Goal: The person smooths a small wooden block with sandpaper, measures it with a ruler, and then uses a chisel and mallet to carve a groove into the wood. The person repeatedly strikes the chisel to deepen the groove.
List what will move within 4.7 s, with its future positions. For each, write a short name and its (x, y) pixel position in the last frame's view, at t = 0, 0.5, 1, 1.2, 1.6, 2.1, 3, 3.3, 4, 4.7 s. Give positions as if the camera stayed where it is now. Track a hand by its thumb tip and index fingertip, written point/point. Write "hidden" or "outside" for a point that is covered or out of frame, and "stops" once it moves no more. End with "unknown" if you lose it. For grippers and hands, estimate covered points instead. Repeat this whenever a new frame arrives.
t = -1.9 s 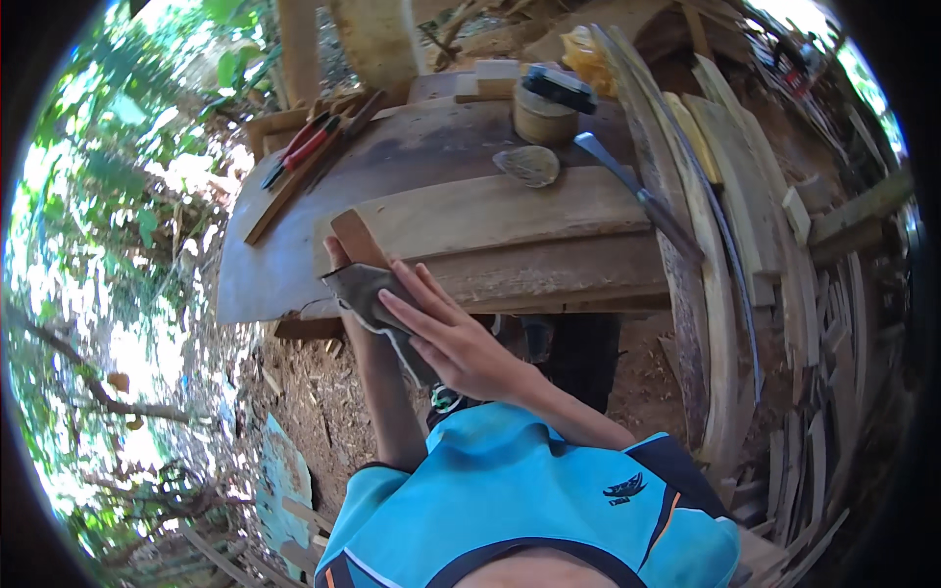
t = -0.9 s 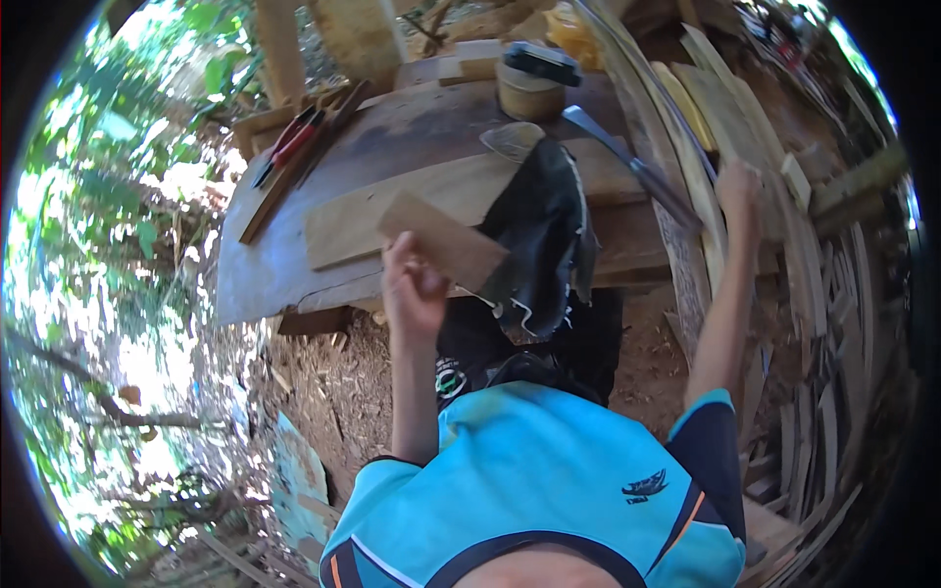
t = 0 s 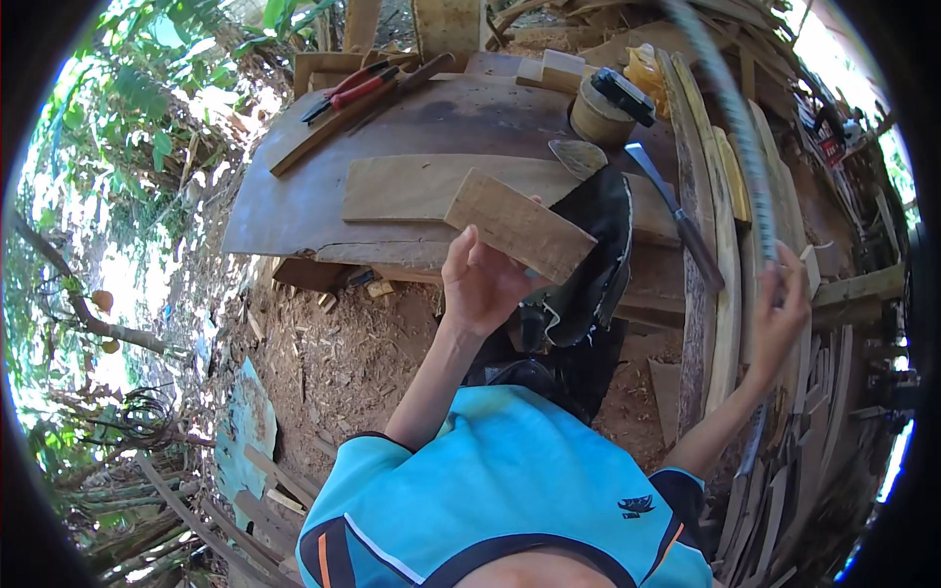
small rectangular wooden block: (519, 226) (507, 241) (492, 243) (478, 230) (483, 232) (501, 223) (512, 233) stops
metal measuring tape strip: (760, 198) (477, 250) (633, 174) (820, 235) (569, 165) (529, 247) (524, 262) (528, 268) (535, 273) (521, 272)
left hand: (466, 223)/(524, 198) (453, 261)/(513, 216) (429, 252)/(489, 210) (405, 242)/(464, 203) (468, 266)/(477, 211) (465, 241)/(509, 207) (437, 247)/(505, 214) (423, 258)/(503, 217) (422, 259)/(503, 220) (478, 252)/(521, 224)
right hand: (767, 262)/(773, 246) (597, 281)/(597, 235) (682, 237)/(678, 207) (835, 144)/(826, 126) (708, 185)/(710, 170) (608, 254)/(615, 235) (614, 257)/(611, 251) (610, 262)/(609, 257) stops

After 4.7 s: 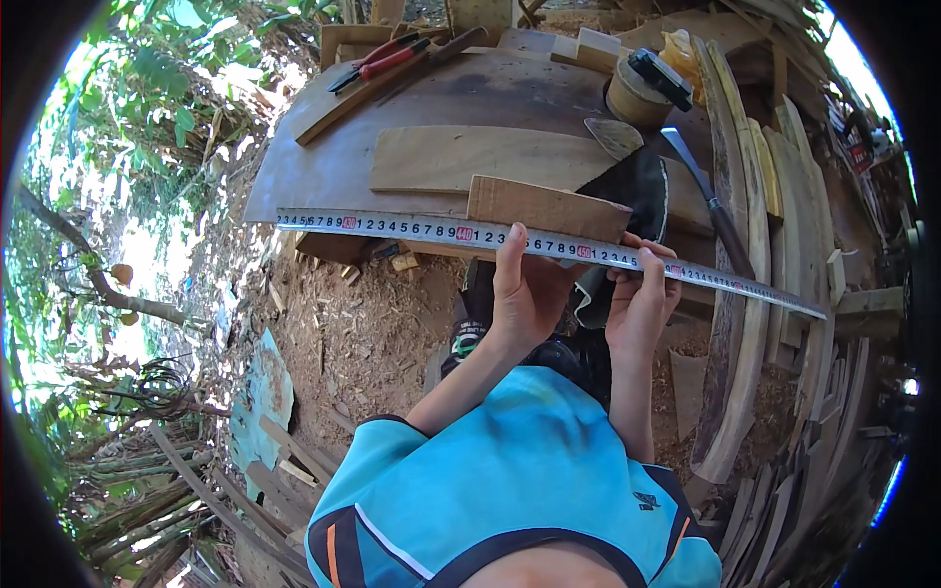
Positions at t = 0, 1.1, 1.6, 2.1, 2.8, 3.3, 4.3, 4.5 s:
small rectangular wooden block: (547, 213) (518, 258) (520, 257) (520, 265) stops
metal measuring tape strip: (556, 247) (579, 241) (568, 261) (572, 272) (573, 278) (571, 278) stops
left hand: (512, 224)/(555, 198) (448, 227)/(534, 213) (466, 217)/(514, 196) (466, 225)/(517, 198) (480, 231)/(522, 196) (479, 233)/(517, 197) (480, 235)/(521, 201) (494, 230)/(522, 200)
right hand: (649, 248)/(644, 240) (666, 246)/(661, 238) (667, 253)/(661, 248) (688, 260)/(682, 257) (692, 267)/(689, 261) stops

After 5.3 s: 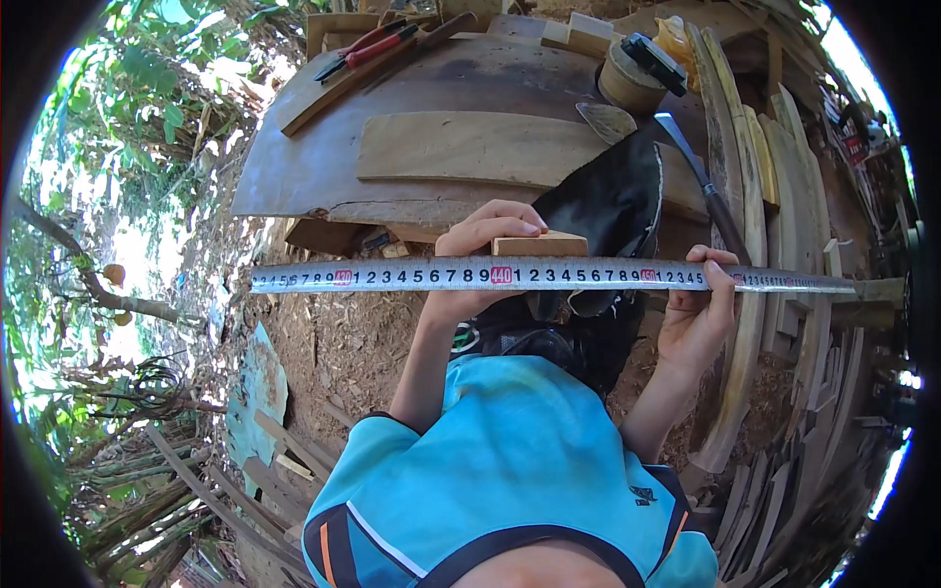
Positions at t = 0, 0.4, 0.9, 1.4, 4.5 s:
small rectangular wooden block: (540, 247) (542, 249) (544, 250) (551, 120) (501, 70)
metal measuring tape strip: (556, 273) (555, 279) (554, 283) (731, 170) hidden
square wooden block with groove: (834, 257) (834, 257) (834, 257) (834, 257) (765, 170)
left hand: (537, 287)/(533, 227) (535, 289)/(538, 234) (533, 289)/(537, 235) (538, 145)/(535, 98) unknown
right hand: (716, 260)/(711, 250) (715, 263)/(710, 253) (713, 262)/(708, 255) (814, 358)/(815, 340) (833, 171)/(792, 156)

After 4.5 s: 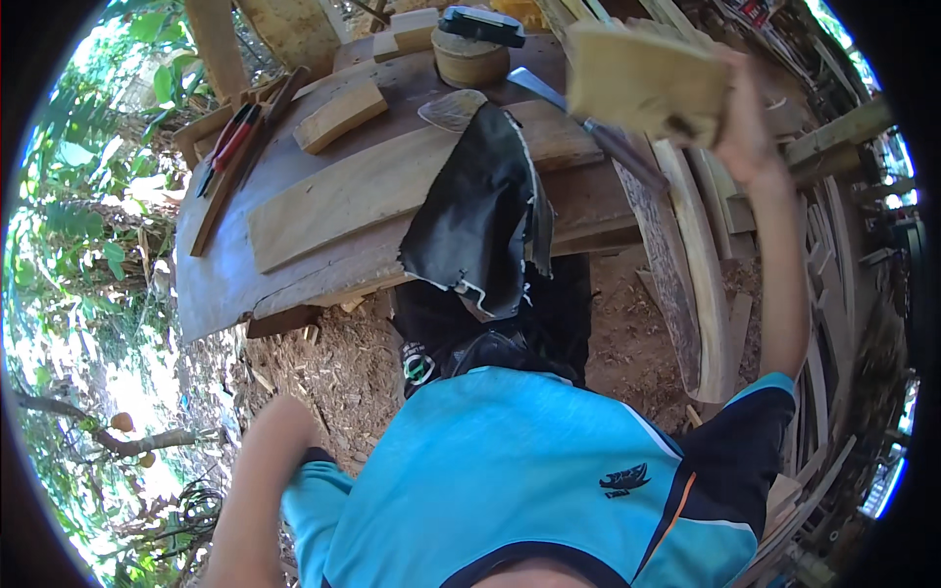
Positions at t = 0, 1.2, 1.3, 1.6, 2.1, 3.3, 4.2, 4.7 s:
small rectangular wooden block: (340, 116) (340, 116) (340, 116) (340, 116) (340, 116) (340, 116) (340, 116) (396, 95)
dark sandpaper sheet: (481, 210) (547, 169) (522, 166) (396, 218) (368, 262) (525, 195) (579, 160) (579, 160)
square wooden block with groove: (647, 84) (385, 222) (386, 223) (331, 234) (312, 231) (380, 185) stops
narrow chisel with wooden handle: (271, 121) (271, 121) (271, 121) (271, 121) (271, 121) (271, 121) (211, 152) (257, 151)
right hand: (720, 49)/(669, 56) (516, 180)/(500, 184) (498, 185)/(485, 187) (368, 285)/(346, 242) (370, 307)/(329, 265) (534, 216)/(533, 184) (382, 130)/(353, 90) (419, 99)/(426, 82)

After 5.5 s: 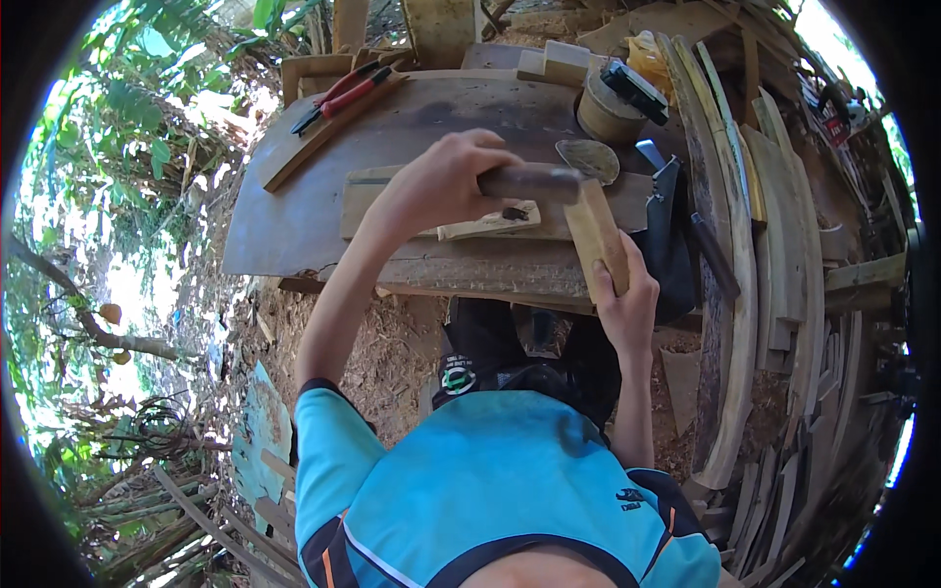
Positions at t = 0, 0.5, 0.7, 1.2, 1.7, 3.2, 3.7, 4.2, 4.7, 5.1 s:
small rectangular wooden block: (595, 238) (598, 232) (612, 233) (608, 232) (610, 233) hidden hidden (611, 10) (640, 65) (540, 243)
narrow chisel with wooden handle: (493, 182) (433, 194) (461, 124) (490, 79) (494, 79) (551, 77) (559, 84) (525, 82) (515, 74) (479, 61)
left hand: (503, 193)/(522, 159) (484, 188)/(473, 165) (507, 118)/(488, 128) (521, 52)/(509, 71) (524, 55)/(513, 73) (566, 72)/(551, 80) (594, 85)/(583, 89) (566, 85)/(554, 88) (548, 64)/(537, 73) (502, 28)/(484, 51)
right hand: (600, 266)/(617, 233) (612, 254)/(623, 234) (626, 250)/(630, 236) stops

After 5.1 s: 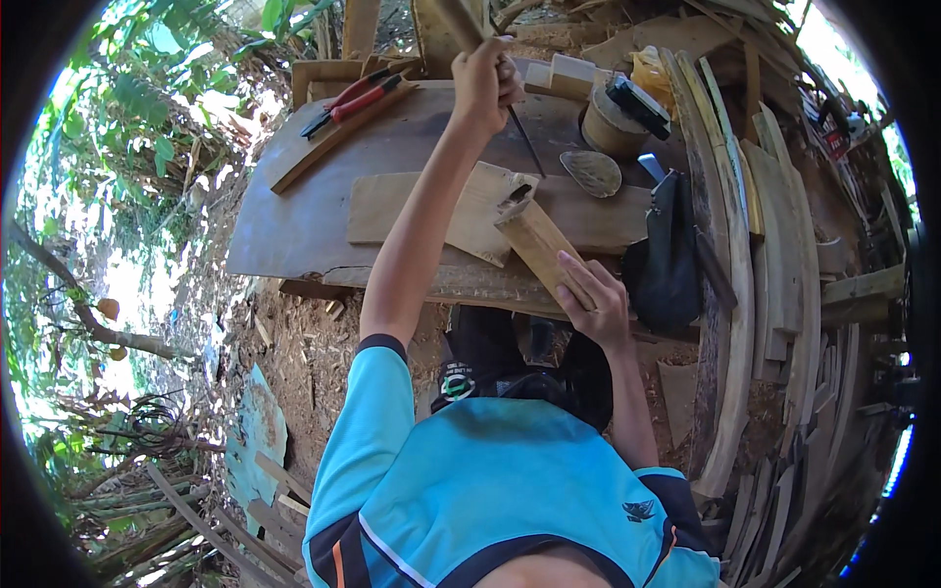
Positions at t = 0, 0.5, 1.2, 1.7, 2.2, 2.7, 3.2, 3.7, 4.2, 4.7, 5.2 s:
small rectangular wooden block: (544, 253) (543, 251) (548, 253) (667, 58) (820, 69) (662, 44) (702, 18) (655, 60) (613, 199) stops
narrow chisel with wooden handle: (490, 73) (505, 85) (542, 96) (558, 104) (581, 114) (544, 105) (546, 105) (546, 105) (547, 102) (569, 111) (609, 117)
left hand: (512, 43)/(494, 64) (537, 77)/(518, 91) (578, 97)/(561, 101) (591, 115)/(581, 112) (599, 129)/(590, 126) (570, 124)/(554, 123) (575, 126)/(562, 118) (575, 124)/(562, 121) (573, 127)/(561, 121) (520, 226)/(498, 156) (523, 227)/(518, 170)
right hand: (561, 286)/(559, 251) (561, 286)/(560, 254) (575, 285)/(577, 250) (726, 70)/(724, 25) (781, 89)/(776, 49) (731, 67)/(718, 12) (729, 9)/outside (690, 81)/(695, 45) (584, 121)/(619, 58) (578, 26)/(590, 11) (677, 39)/(682, 46)

